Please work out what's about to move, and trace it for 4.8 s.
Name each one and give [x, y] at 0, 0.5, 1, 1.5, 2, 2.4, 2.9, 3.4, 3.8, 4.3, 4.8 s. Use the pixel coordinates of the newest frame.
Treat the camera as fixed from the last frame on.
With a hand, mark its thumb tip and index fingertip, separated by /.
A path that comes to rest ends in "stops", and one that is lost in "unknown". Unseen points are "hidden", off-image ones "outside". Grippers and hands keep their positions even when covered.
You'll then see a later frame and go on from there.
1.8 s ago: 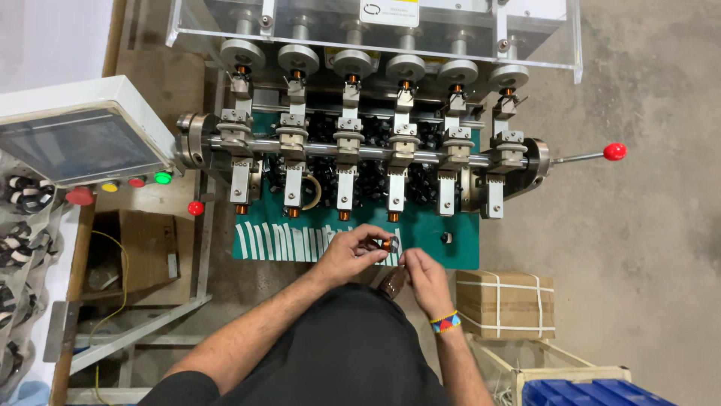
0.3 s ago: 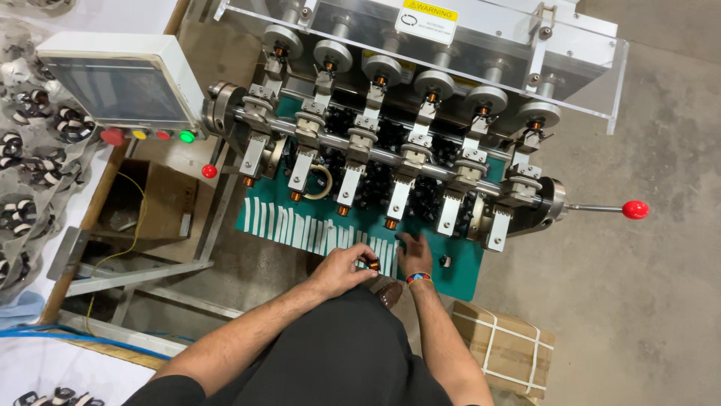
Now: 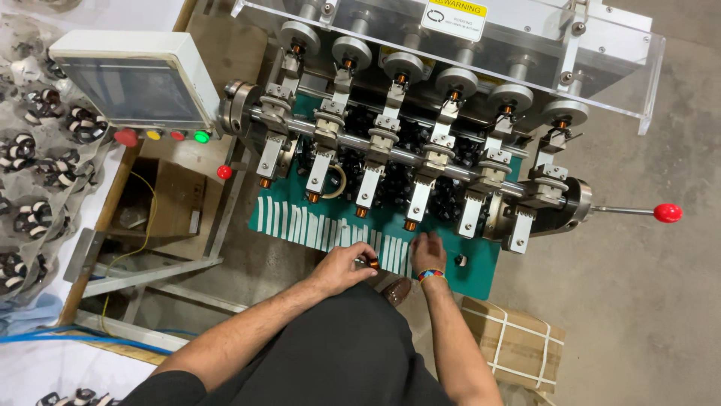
copper coil on black bobbin: [371, 263] [395, 260] [397, 253] [415, 264] [409, 269] [407, 276] [431, 268] [453, 260] stops
copper coil on black bobbin: [411, 224] [411, 224] [411, 224] [411, 224] [411, 224] [411, 224] [411, 224] [411, 224] [399, 258] [404, 242] [389, 245]
white tape strip: [410, 259] [381, 278] [402, 269] [423, 274] [426, 286] hidden hidden hidden hidden hidden hidden
left hand: [374, 273]/[372, 255] [388, 270]/[406, 246] [396, 261]/[404, 247] [407, 260]/[419, 261] [414, 285]/[424, 244] [402, 274]/[398, 254] [420, 224]/[423, 210] [391, 255]/[396, 252] [389, 271]/[395, 259] [403, 252]/[405, 234] [385, 254]/[393, 235]
right hand: [415, 246]/[417, 242] [398, 268]/[404, 257] [400, 287]/[396, 286] [428, 267]/[428, 262] [424, 270]/[424, 266] [403, 288]/[407, 270] [429, 271]/[437, 260] [419, 244]/[411, 235] [410, 248]/[399, 267] [417, 268]/[411, 276] [403, 257]/[396, 265]

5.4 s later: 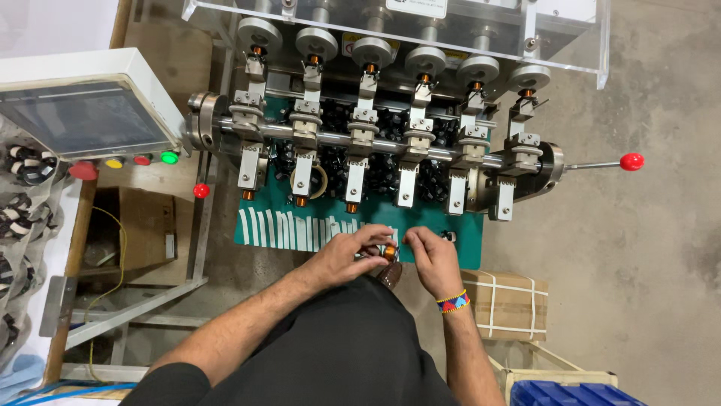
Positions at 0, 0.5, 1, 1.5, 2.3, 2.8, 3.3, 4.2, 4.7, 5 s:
copper coil on black bobbin: [388, 251] [400, 227] [380, 253] [391, 245] [371, 245] [385, 253] [414, 259] [422, 243] stops
copper coil on black bobbin: [351, 206] [351, 206] [351, 206] [351, 206] [351, 206] [351, 206] [351, 206] [352, 206] [357, 230] [374, 244]
white tape strip: hidden hidden [397, 243] [390, 264] [366, 245] [390, 255] hidden hidden hidden hidden
left hand: [382, 260]/[388, 228] [397, 235]/[392, 223] [385, 260]/[374, 243] [384, 259]/[392, 231] [360, 244]/[372, 240] [381, 264]/[389, 222] [374, 227]/[365, 216] [338, 243]/[337, 236] [357, 239]/[363, 222] [370, 251]/[376, 232]
right hand: [408, 237]/[404, 243] [389, 263]/[380, 269] [396, 230]/[395, 224] [389, 253]/[391, 235] [381, 246]/[381, 238] [393, 246]/[393, 242] [413, 257]/[414, 252] [358, 205]/[347, 218] [375, 241]/[362, 261] [389, 250]/[389, 249]

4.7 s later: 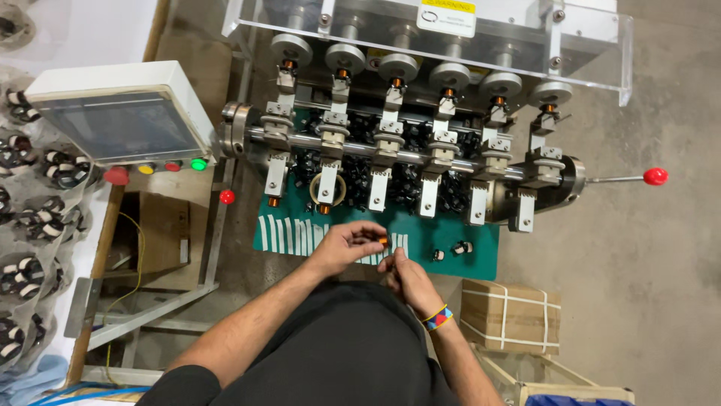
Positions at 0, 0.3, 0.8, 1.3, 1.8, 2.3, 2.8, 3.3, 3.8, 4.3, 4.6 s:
copper coil on black bobbin: [382, 240] [398, 254] [424, 245] [392, 249] [387, 250] [399, 245] [382, 249] [381, 259] [413, 270] [443, 260] [445, 259]
white tape strip: hidden hidden hidden [406, 252] [392, 275] [402, 256] [378, 249] [386, 258] hidden hidden hidden
left hand: [380, 249]/[385, 233] [392, 261]/[397, 242] [416, 252]/[412, 238] [394, 257]/[384, 244] [388, 262]/[389, 236] [395, 255]/[397, 235] [372, 250]/[381, 247] [376, 274]/[389, 236] [411, 281]/[412, 250] [357, 221]/[346, 212] [329, 173]/[323, 167]
right hand: [396, 251]/[383, 272] [412, 261]/[412, 259] [410, 269]/[404, 283] [409, 245]/[410, 232] [396, 268]/[396, 257] [403, 274]/[399, 276] [392, 250]/[391, 247] [392, 258]/[391, 253] [417, 285]/[418, 268] [440, 264]/[448, 255] [429, 263]/[436, 256]

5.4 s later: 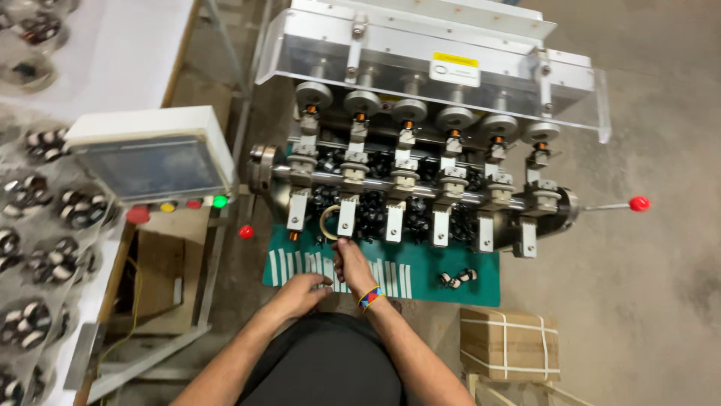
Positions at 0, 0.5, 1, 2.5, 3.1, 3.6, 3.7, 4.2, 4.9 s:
copper coil on black bobbin: [341, 241] [382, 299] [430, 293] [392, 280] [381, 272] [400, 287] [399, 283] [399, 288] [429, 280]
white tape strip: hidden hidden hidden [399, 306] [390, 283] [400, 287] [406, 283] hidden hidden
left hand: [330, 289]/[331, 284] [367, 303]/[380, 287] [418, 299]/[422, 283] [394, 293]/[390, 266] [384, 282]/[384, 265] [397, 290]/[404, 276] [400, 295]/[407, 267] [410, 303]/[400, 268] [329, 239]/[329, 236]
right hand: [344, 240]/[334, 250] [387, 285]/[384, 315] [436, 306]/[435, 306] [404, 299]/[403, 290] [398, 302]/[395, 304] [414, 283]/[414, 270] [418, 282]/[414, 271] [415, 305]/[411, 290] [408, 280]/[409, 270]

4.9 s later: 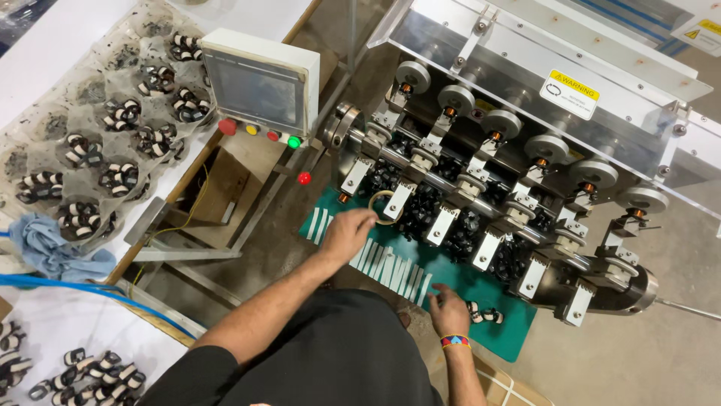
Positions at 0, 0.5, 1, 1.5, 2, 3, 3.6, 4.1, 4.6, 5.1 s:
copper coil on black bobbin: [449, 302] [472, 307] stops
copper coil on black bobbin: [344, 197] [341, 199] [356, 254] [413, 284] [447, 290] [401, 274] [419, 276] [443, 310] [468, 332] [467, 338]
white tape strip: hidden hidden hidden hidden hidden [391, 303] [417, 289] [430, 305] [455, 326] hidden
left hand: [371, 218]/[373, 215] [334, 243]/[340, 235] [355, 261]/[369, 248] [404, 289]/[412, 273] [430, 292]/[429, 278] [395, 288]/[404, 262] [412, 285]/[418, 270] [427, 304]/[439, 295] [446, 332]/[461, 293] [438, 300]/[426, 263]
right hand: [429, 293]/[434, 284] [350, 201]/[338, 206] [380, 252]/[361, 276] [416, 300]/[416, 298] [421, 311]/[411, 322] [400, 300]/[402, 289] [418, 311]/[416, 311] [448, 302]/[446, 298] [461, 324]/[460, 315] [455, 335]/[465, 330]

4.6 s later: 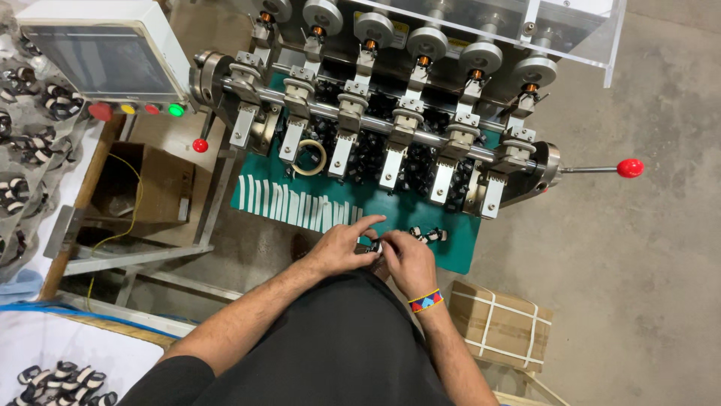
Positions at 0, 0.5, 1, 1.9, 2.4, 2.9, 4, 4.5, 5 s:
copper coil on black bobbin: [375, 246] [410, 261] hidden hidden hidden hidden hidden hidden hidden
handful of black bobbins: hidden hidden hidden hidden [340, 202] [343, 204] [356, 233] [383, 242] [383, 246]
empty black bobbin: hidden hidden hidden hidden hidden hidden [382, 224] [447, 227] [477, 223]
left hand: [373, 256]/[381, 215] [378, 232]/[362, 200] [371, 191]/[363, 154] [357, 183]/[359, 163] [345, 173]/[361, 186] [347, 171]/[361, 185] [378, 211]/[379, 233] [402, 229]/[409, 229] [397, 231]/[397, 229]
right hand: [384, 244]/[383, 236] [408, 262]/[417, 254] [404, 287]/[410, 290] [386, 324]/[386, 320] [375, 262]/[373, 263] [363, 224]/[366, 223] [381, 231]/[382, 220] [451, 235]/[447, 229] [478, 228]/[472, 224]

